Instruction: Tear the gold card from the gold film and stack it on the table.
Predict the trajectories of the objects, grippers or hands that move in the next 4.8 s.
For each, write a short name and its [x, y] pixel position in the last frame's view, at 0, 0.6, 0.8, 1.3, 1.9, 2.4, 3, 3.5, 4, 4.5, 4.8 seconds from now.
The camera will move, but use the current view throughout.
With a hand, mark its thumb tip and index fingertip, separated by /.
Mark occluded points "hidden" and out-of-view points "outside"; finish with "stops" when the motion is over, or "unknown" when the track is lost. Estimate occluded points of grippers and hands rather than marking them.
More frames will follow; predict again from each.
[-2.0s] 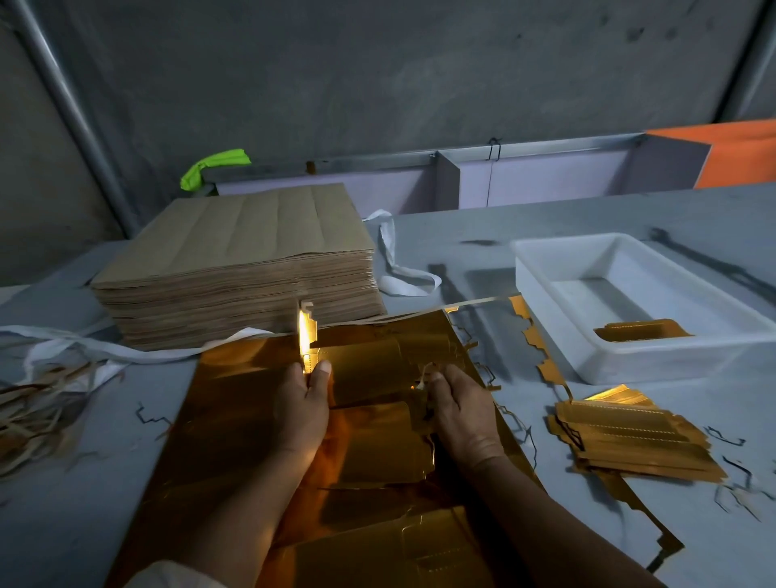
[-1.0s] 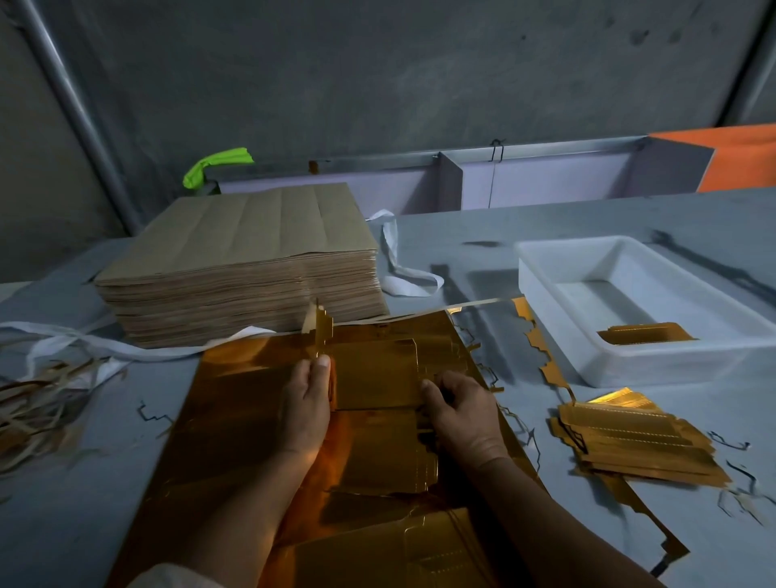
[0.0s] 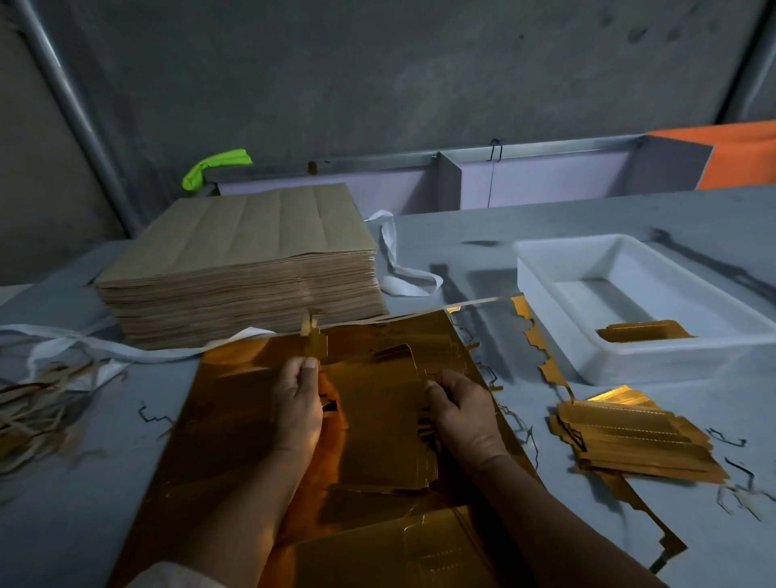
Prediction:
gold die-cut cards: [376, 383] [402, 348] [409, 353] [414, 359] [434, 354] stops
gold die-cut card: [382, 451] [382, 451] [382, 451] [382, 451] [379, 438] [379, 410] [383, 412] [385, 410] [393, 400] [407, 377] [414, 366]
gold offcut strip: [313, 341] [310, 336] [312, 335] [313, 336] [308, 328] [351, 354] [349, 351] [344, 347] [345, 360] hidden hidden
left hand: [307, 355]/[323, 367] [302, 356]/[318, 362] [304, 355]/[320, 363] [307, 354]/[322, 364] [302, 347]/[316, 355] [337, 358]/[343, 374] [334, 362]/[342, 382] [322, 360]/[337, 374] [334, 360]/[344, 384] stops
right hand: [426, 379]/[431, 401] [446, 362]/[442, 389] [448, 360]/[439, 377] [450, 363]/[454, 341] [398, 395]/[414, 423] [421, 372]/[427, 399] [419, 378]/[426, 401] [422, 377]/[430, 401] [431, 368]/[432, 394] [448, 362]/[438, 382] [456, 357]/[445, 378]

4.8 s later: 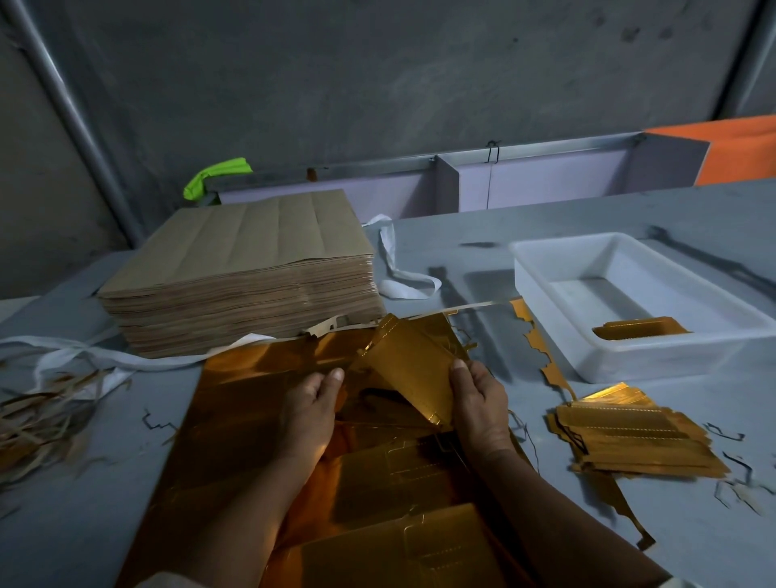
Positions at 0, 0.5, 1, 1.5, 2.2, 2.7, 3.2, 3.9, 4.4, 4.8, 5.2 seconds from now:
gold die-cut card: [412, 369] [412, 366] [395, 393] [380, 377] [372, 372] [367, 374] [352, 362] [395, 340] [422, 358] [410, 356] [415, 359]
left hand: [335, 367]/[341, 393] [332, 359]/[336, 383] [335, 333]/[348, 358] [353, 349]/[349, 348] [343, 340]/[338, 339] [332, 343]/[326, 343] [317, 346]/[315, 345] [354, 333]/[352, 324] [388, 347]/[386, 338] [360, 346]/[350, 337] [391, 353]/[373, 325]
right hand: [454, 358]/[443, 380] [454, 357]/[446, 380] [427, 368]/[425, 395] [410, 379]/[413, 412] [404, 414]/[415, 437] [400, 415]/[421, 437] [402, 431]/[415, 439] [393, 415]/[399, 436] [395, 419]/[403, 442] [394, 422]/[415, 449] [398, 420]/[411, 441]

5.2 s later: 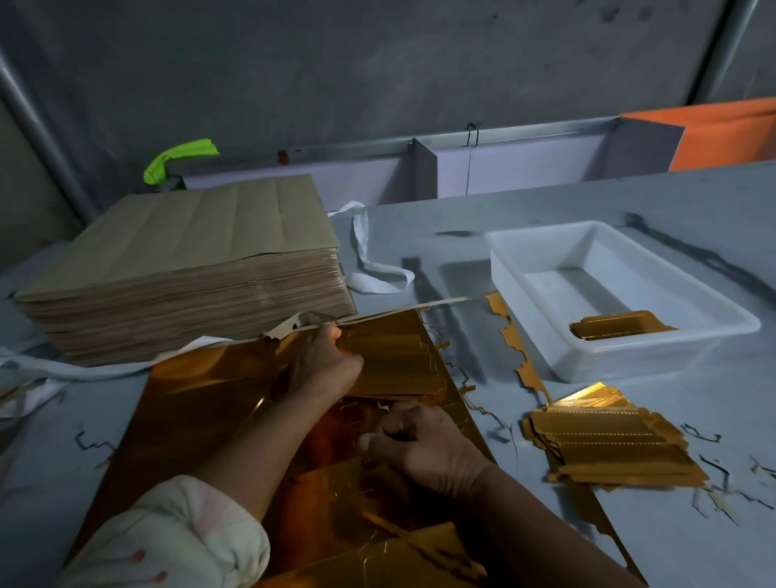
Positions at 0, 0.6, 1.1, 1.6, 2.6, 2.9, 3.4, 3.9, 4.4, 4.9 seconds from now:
gold die-cut cards: [390, 367] [403, 359] [378, 371] [361, 358] [353, 348] [354, 348] [389, 404] [398, 389] [408, 386] [381, 377]
left hand: [357, 355]/[338, 324] [368, 372]/[366, 317] [360, 381]/[356, 350] [343, 349]/[342, 340] [334, 335]/[323, 336] [333, 335]/[326, 337] [364, 352]/[359, 357] [308, 335]/[319, 356] [371, 335]/[362, 343] [366, 371]/[359, 377]
right hand: [359, 435]/[376, 456] [358, 433]/[375, 455] [361, 434]/[375, 458] [375, 416]/[390, 450] [397, 401]/[394, 411] [422, 375]/[412, 362] [430, 366]/[427, 385] [443, 364]/[440, 381] [453, 357]/[442, 368] [396, 376]/[393, 389]

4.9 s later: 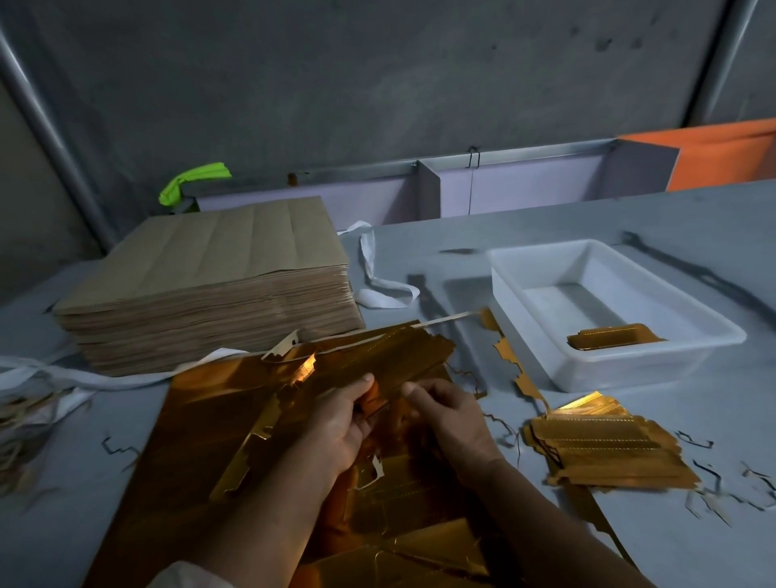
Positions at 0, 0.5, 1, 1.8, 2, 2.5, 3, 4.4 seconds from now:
gold die-cut cards: [394, 370] [398, 367] [394, 365] [390, 362] [386, 353] [387, 351] [396, 367] [389, 368]
left hand: [375, 380]/[369, 387] [379, 385]/[365, 386] [381, 389]/[360, 383] [371, 384]/[367, 382] [371, 373]/[362, 371] [363, 364]/[335, 352] [371, 379]/[348, 351] [368, 370]/[345, 347]
right hand: [404, 383]/[401, 396] [403, 399]/[403, 421] [403, 397]/[401, 418] [430, 389]/[431, 407] [424, 388]/[423, 409] [454, 367]/[441, 384] [460, 359]/[436, 370] [436, 372]/[449, 350]

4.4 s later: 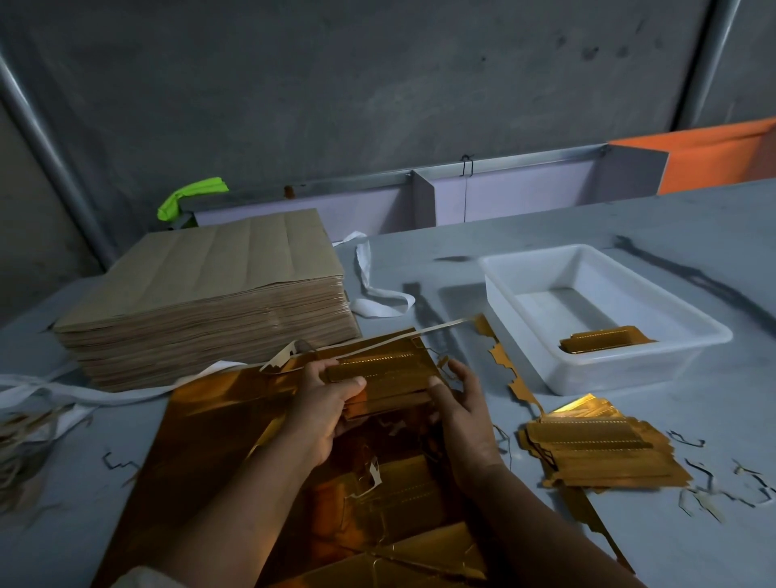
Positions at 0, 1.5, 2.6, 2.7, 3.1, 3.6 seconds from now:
gold die-cut cards: [384, 376] [385, 369] [395, 374] [396, 380] [404, 375] [411, 372]
left hand: [363, 379]/[341, 357] [369, 378]/[347, 343] [372, 389]/[366, 351] [376, 385]/[372, 346] [371, 375]/[373, 371] [383, 379]/[376, 377]
right hand: [430, 379]/[443, 356] [427, 380]/[418, 404] [425, 380]/[409, 404] [422, 384]/[413, 411] [434, 379]/[416, 397] [435, 380]/[419, 396]

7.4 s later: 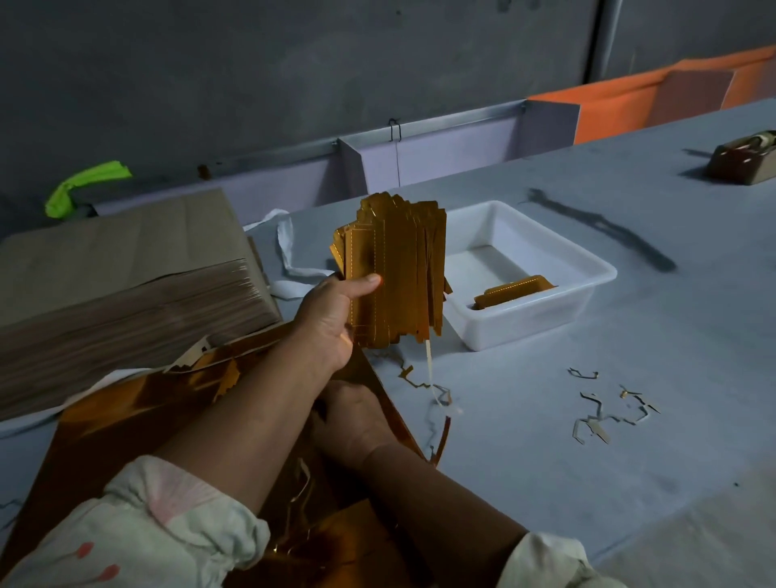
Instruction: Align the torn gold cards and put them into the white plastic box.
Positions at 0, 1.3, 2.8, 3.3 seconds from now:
stack of gold cards: [390, 269] [265, 306] [310, 327] [383, 303]
left hand: [383, 279]/[366, 271] [269, 312]/[271, 315] [304, 315]/[301, 319] [346, 440]/[338, 366]
right hand: [315, 414]/[313, 399] [285, 364]/[300, 321] [326, 323]/[338, 321] [392, 306]/[400, 306]

